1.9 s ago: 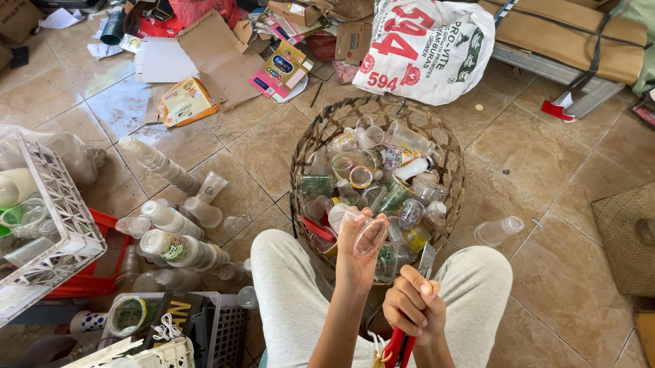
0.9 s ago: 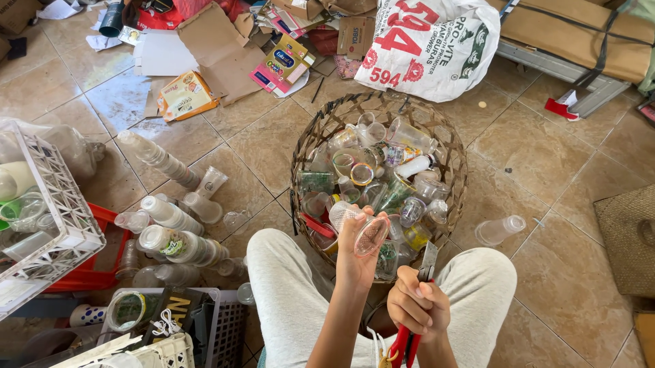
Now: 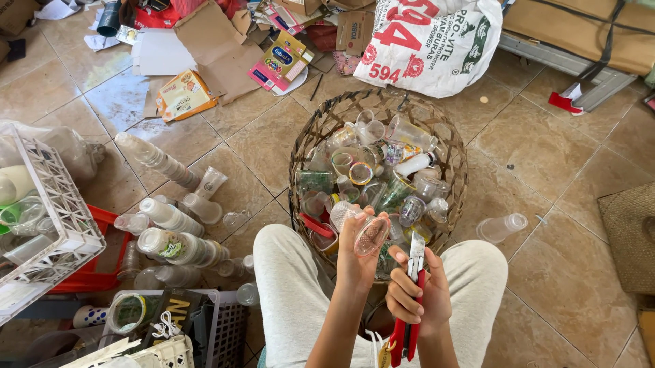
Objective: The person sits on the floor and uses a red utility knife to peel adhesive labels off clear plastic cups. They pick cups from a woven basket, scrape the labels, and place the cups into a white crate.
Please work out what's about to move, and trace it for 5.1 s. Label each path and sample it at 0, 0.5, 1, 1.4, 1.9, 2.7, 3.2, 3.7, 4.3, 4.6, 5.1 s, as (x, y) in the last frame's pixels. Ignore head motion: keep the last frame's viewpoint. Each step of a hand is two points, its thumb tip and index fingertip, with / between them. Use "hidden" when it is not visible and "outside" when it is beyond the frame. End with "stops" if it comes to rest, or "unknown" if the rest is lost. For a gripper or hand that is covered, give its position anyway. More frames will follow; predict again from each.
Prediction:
red utility knife: (411, 294) (409, 286) (421, 286) (416, 285) (424, 288) (418, 270) (412, 276) (424, 269) (423, 267) (424, 271) (409, 277)
clear textured plastic cup: (361, 230) (362, 228) (361, 228) (361, 229) (358, 228) (362, 229) (371, 231) (376, 230) (372, 229) (370, 228) (364, 237)
left hand: (358, 218)/(360, 209) (358, 217)/(359, 208) (358, 217)/(357, 206) (359, 218)/(363, 210) (355, 216)/(354, 205) (353, 218)/(358, 205) (368, 220)/(366, 209) (377, 217)/(384, 210) (363, 209)/(378, 207) (360, 212)/(367, 206) (351, 216)/(349, 206)
right hand: (423, 248)/(407, 257) (422, 248)/(411, 224) (440, 253)/(431, 253) (433, 253)/(434, 235) (442, 249)/(444, 212) (401, 261)/(407, 226) (391, 272)/(386, 262) (400, 254)/(397, 244) (399, 260)/(399, 256) (399, 268)/(396, 260) (385, 272)/(382, 266)

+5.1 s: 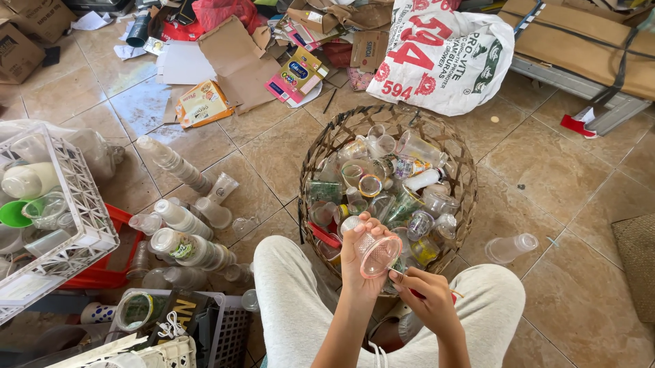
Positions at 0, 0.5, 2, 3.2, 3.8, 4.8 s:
red utility knife: (418, 291) (422, 283) (453, 261) (382, 280) (391, 289) (365, 305)
clear textured plastic cup: (374, 248) (377, 245) (73, 244) (172, 280) (263, 315) (263, 315)
clear plastic cup with pink and green rim: (353, 172) (353, 172) (353, 172) (353, 172) (353, 172) (283, 195)
left hand: (361, 228)/(360, 218) (368, 225)/(366, 219) (226, 217)/(230, 208) (246, 289)/(237, 275) (250, 268)/(240, 260) (301, 223)/(295, 208)
right hand: (393, 285)/(391, 279) (399, 273)/(398, 262) (454, 258)/(456, 248) (375, 276)/(370, 268) (389, 254)/(389, 253) (367, 269)/(363, 265)

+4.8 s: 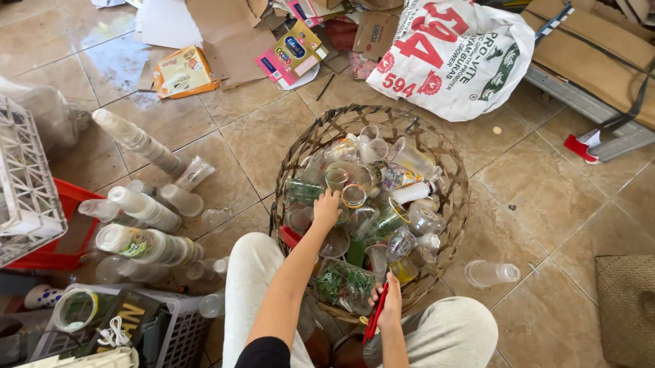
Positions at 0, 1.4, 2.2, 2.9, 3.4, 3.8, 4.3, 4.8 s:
red utility knife: (378, 309) (476, 327) (473, 340) (465, 337) (463, 346) (470, 354) (471, 343) (467, 325)
clear plastic cup with pink and green rim: (337, 179) (486, 321) (491, 327) (479, 327) (485, 342) (474, 349) (476, 332) (462, 309)
left hand: (338, 210)/(337, 194) (424, 241)/(445, 223) (383, 242)/(414, 228) (405, 265)/(426, 231) (423, 286)/(423, 253) (411, 266)/(404, 261) (419, 258)/(413, 254) (420, 244)/(416, 242)
right hand: (391, 276)/(387, 271) (458, 317)/(453, 311) (451, 330)/(447, 319) (443, 325)/(440, 314) (438, 336)/(440, 329) (439, 339)/(438, 328) (445, 327)/(447, 316) (440, 313)/(442, 300)

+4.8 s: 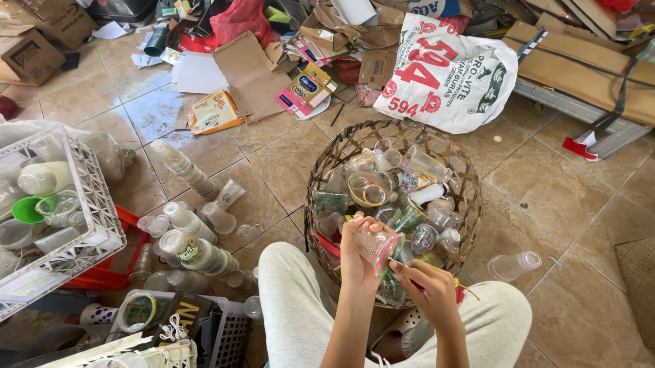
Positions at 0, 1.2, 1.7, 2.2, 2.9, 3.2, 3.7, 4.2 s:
red utility knife: (420, 280) (422, 280) (410, 276) (407, 271) (416, 268) (421, 280) (428, 296) (427, 300)
clear plastic cup with pink and green rim: (377, 245) (354, 242) (347, 239) (348, 243) (353, 239) (371, 230) (387, 243) (385, 261)
left hand: (358, 220)/(356, 220) (333, 221)/(336, 223) (326, 218)/(329, 221) (326, 221)/(327, 224) (328, 219)/(335, 217) (355, 224)/(368, 206) (384, 236)/(357, 205) (403, 252)/(359, 235)
right hand: (396, 277)/(394, 266) (401, 279)/(395, 267) (396, 273)/(390, 266) (397, 278)/(395, 271) (397, 260)/(406, 248) (417, 257)/(415, 242) (409, 292)/(416, 285) (416, 299)/(424, 297)

